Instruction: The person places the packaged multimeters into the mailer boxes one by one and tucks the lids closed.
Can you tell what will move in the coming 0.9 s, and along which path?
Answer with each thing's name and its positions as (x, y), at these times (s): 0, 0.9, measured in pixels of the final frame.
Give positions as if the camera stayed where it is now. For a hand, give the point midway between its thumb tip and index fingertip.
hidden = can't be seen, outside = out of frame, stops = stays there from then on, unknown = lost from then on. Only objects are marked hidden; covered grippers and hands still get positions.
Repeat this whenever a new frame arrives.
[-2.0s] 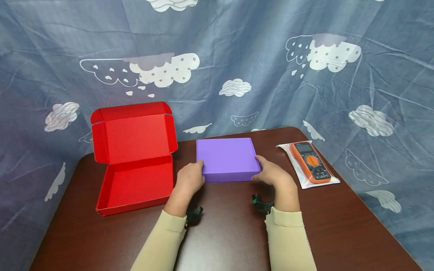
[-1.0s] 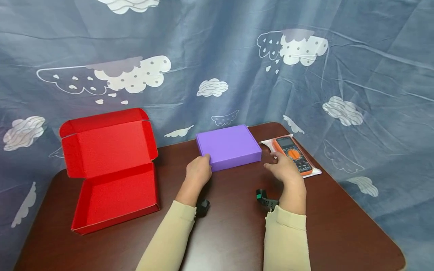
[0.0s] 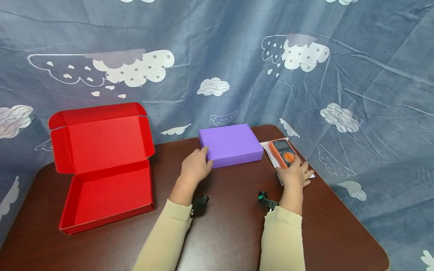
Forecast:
left hand: (218, 154) (155, 143)

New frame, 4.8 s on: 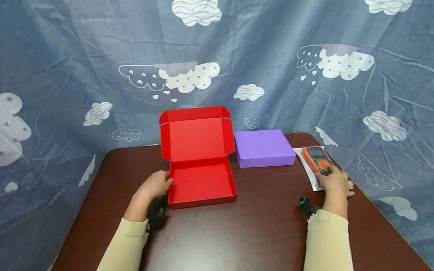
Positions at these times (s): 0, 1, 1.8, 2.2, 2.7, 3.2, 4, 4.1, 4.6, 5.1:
red mailer box: (199, 160) (206, 160) stops
left hand: (179, 185) (186, 187) (190, 187) (190, 186) (190, 186) (190, 182) (190, 183) stops

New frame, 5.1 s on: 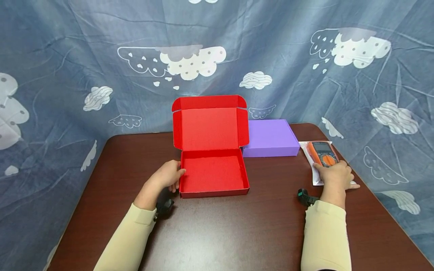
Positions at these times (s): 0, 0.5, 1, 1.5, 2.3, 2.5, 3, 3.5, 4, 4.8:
bagged orange multimeter: (327, 160) (326, 160) (326, 161) (327, 161) (329, 160) (331, 160) (335, 157) (337, 154) (335, 151) (319, 148)
right hand: (341, 166) (342, 167) (342, 170) (343, 169) (345, 167) (346, 167) (349, 162) (353, 158) (352, 154) (337, 150)

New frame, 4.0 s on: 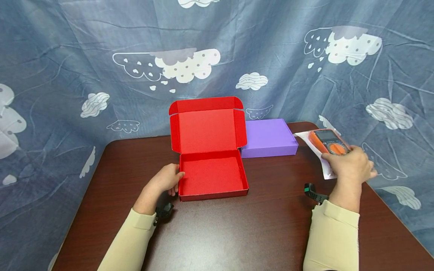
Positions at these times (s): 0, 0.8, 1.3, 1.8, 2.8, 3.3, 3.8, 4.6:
bagged orange multimeter: (333, 149) (317, 147) (305, 147) (291, 150) (279, 155) (270, 157) (262, 160) (252, 163)
right hand: (350, 152) (334, 148) (322, 147) (307, 150) (295, 155) (285, 159) (278, 161) (267, 163)

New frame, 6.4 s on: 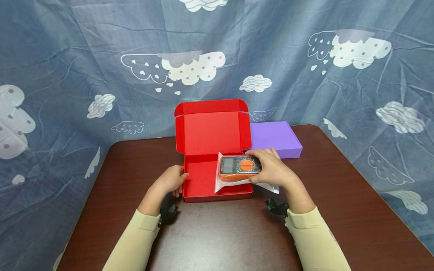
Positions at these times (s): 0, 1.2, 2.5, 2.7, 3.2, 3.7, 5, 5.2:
bagged orange multimeter: (242, 168) (236, 173) (231, 174) (229, 174) (228, 173) (226, 173) (218, 173) (217, 173)
right hand: (257, 168) (251, 173) (258, 173) (255, 174) (251, 172) (249, 171) (240, 171) (239, 172)

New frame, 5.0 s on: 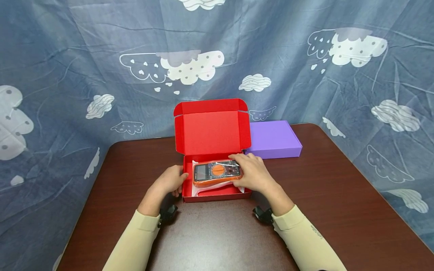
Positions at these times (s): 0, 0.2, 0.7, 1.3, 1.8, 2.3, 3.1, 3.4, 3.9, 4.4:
red mailer box: (214, 153) (214, 153) (213, 153) (213, 153) (214, 154) (213, 153) (214, 153) (214, 153) (214, 156) (216, 162)
left hand: (195, 179) (196, 178) (196, 178) (196, 179) (195, 178) (182, 153) (195, 155) (193, 154) (186, 150) (184, 146)
right hand: (240, 171) (239, 171) (239, 173) (239, 177) (239, 173) (260, 147) (251, 151) (255, 149) (257, 150) (257, 154)

